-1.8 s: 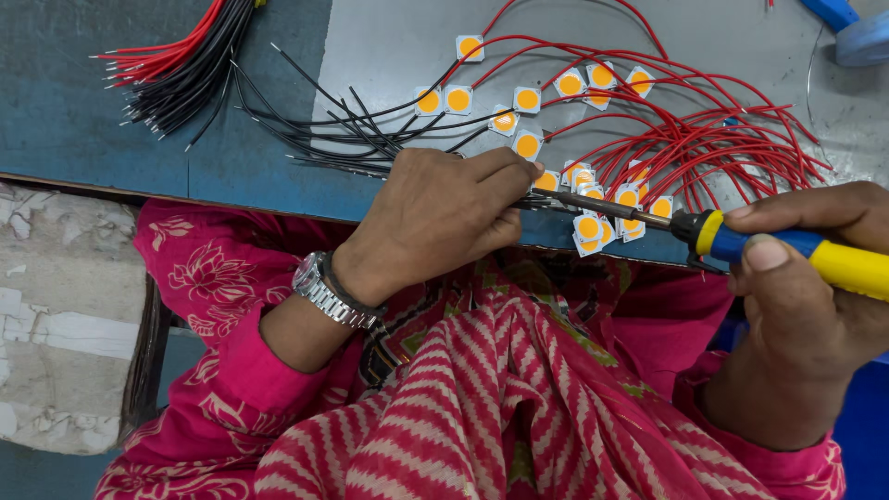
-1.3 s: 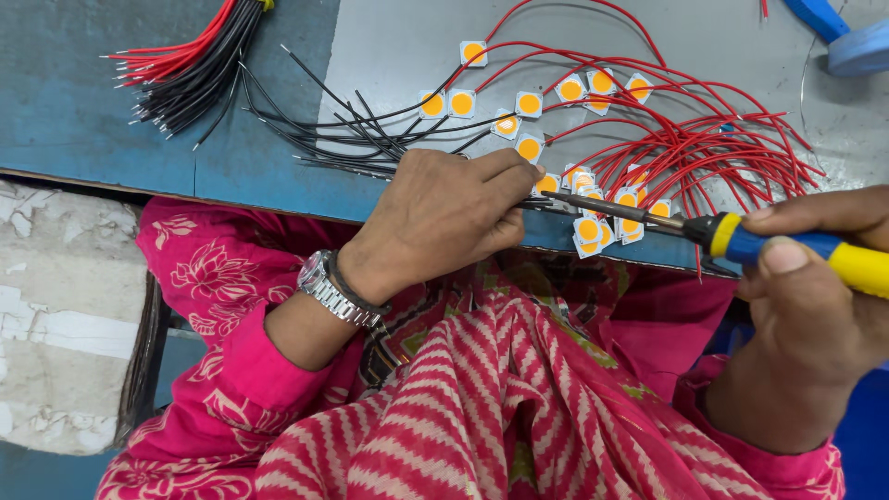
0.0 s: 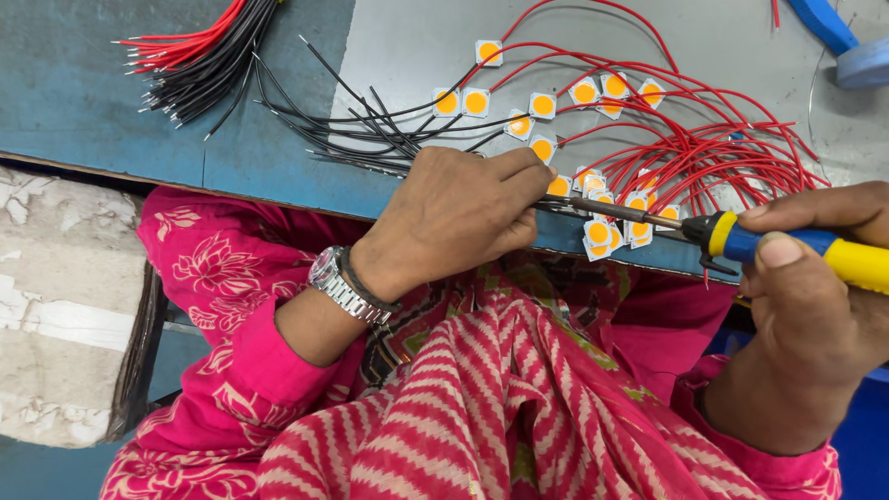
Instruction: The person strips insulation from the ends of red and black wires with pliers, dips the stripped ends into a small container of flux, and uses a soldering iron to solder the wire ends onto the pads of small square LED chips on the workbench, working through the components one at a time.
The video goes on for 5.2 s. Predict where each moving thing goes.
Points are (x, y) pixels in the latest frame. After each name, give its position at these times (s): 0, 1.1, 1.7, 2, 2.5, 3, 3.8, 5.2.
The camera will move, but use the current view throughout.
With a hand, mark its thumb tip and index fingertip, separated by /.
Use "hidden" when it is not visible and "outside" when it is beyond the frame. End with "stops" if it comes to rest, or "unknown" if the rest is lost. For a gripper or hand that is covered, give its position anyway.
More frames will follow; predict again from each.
yellow and blue soldering iron: (724, 235) (758, 229) (841, 153) (747, 128) (686, 111) (685, 125) (666, 155) (755, 251)
small bunch of black wires: (543, 204) (539, 200) (491, 124) (508, 147) (535, 158) (524, 178) (545, 213) (553, 211)
square LED chip with red lead: (558, 186) (558, 186) (547, 111) (540, 143) stops
square LED chip with red lead: (589, 181) (589, 181) (589, 181) (589, 181) (589, 181) (589, 181) (581, 199) (579, 195)
left hand: (530, 212)/(525, 187) (524, 205)/(528, 182) (503, 131)/(495, 112) (516, 157)/(514, 135) (551, 173)/(548, 152) (533, 190)/(536, 171) (530, 233)/(545, 195) (545, 219)/(560, 183)
right hand: (785, 240)/(785, 231) (824, 249)/(809, 244) (858, 246)/(866, 184) (734, 199)/(763, 141) (631, 168)/(654, 140) (590, 206)/(647, 157) (583, 224)/(632, 183) (823, 274)/(791, 264)

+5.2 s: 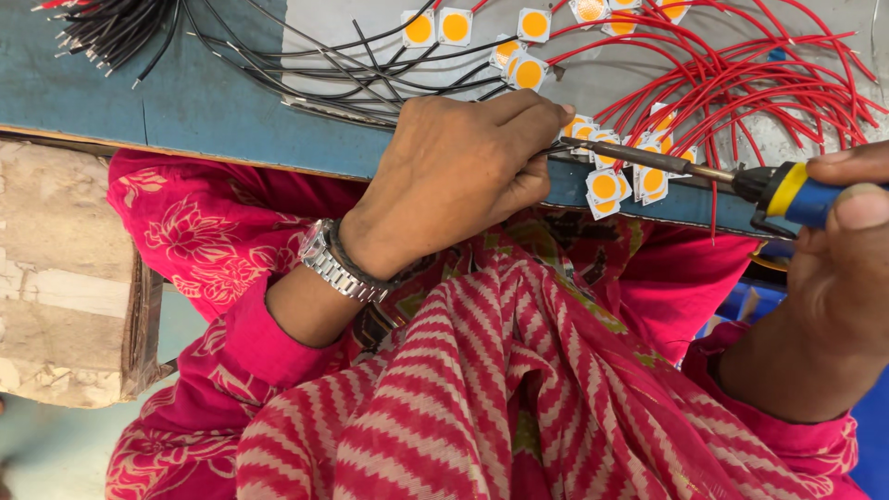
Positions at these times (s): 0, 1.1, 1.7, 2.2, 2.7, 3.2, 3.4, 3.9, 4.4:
yellow and blue soldering iron: (788, 190) (792, 194) (800, 194) (787, 190) (810, 194) (851, 153) (825, 89) (666, 40) (650, 58)
small bunch of black wires: (550, 150) (554, 147) (557, 145) (558, 143) (559, 145) (512, 124) (459, 48) (465, 16) (476, 117)
square LED chip with red lead: (578, 131) (578, 131) (578, 131) (578, 131) (578, 131) (564, 110) (544, 63) (553, 58) (553, 58)
square LED chip with red lead: hidden hidden hidden hidden hidden (577, 124) (564, 97) stops
left hand: (540, 160)/(557, 116) (537, 157)/(550, 123) (535, 159)/(544, 124) (537, 157)/(544, 125) (538, 158)/(545, 125) (524, 118)/(530, 87) (486, 58)/(477, 26) (470, 18)/outside (494, 121)/(487, 107)
right hand: (867, 213)/(829, 204) (863, 212)/(839, 215) (874, 205)/(842, 204) (862, 200)/(835, 201) (886, 210)/(861, 213) outside/(887, 194) (852, 195)/(864, 114) (611, 128)/(620, 94) (589, 140)/(598, 97)

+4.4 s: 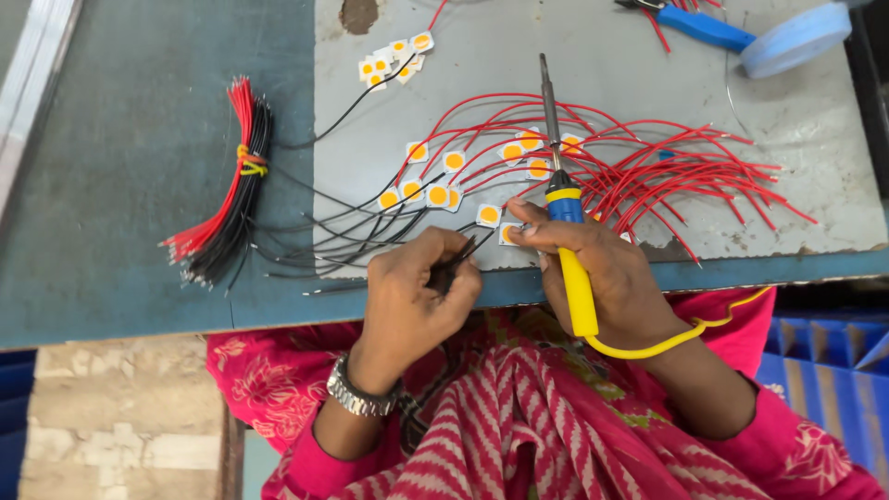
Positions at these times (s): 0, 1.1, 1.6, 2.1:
yellow and blue soldering iron: (564, 196) (675, 200) (729, 290) (665, 288)
small bunch of black wires: (456, 260) (480, 273) (488, 272) (498, 270)
left hand: (470, 260)/(462, 251) (487, 277)/(479, 274) (489, 274)/(486, 271) (492, 275)/(487, 273)
right hand: (545, 255)/(533, 232) (652, 273)/(649, 229) (797, 308)/(770, 284) (711, 296)/(714, 293)

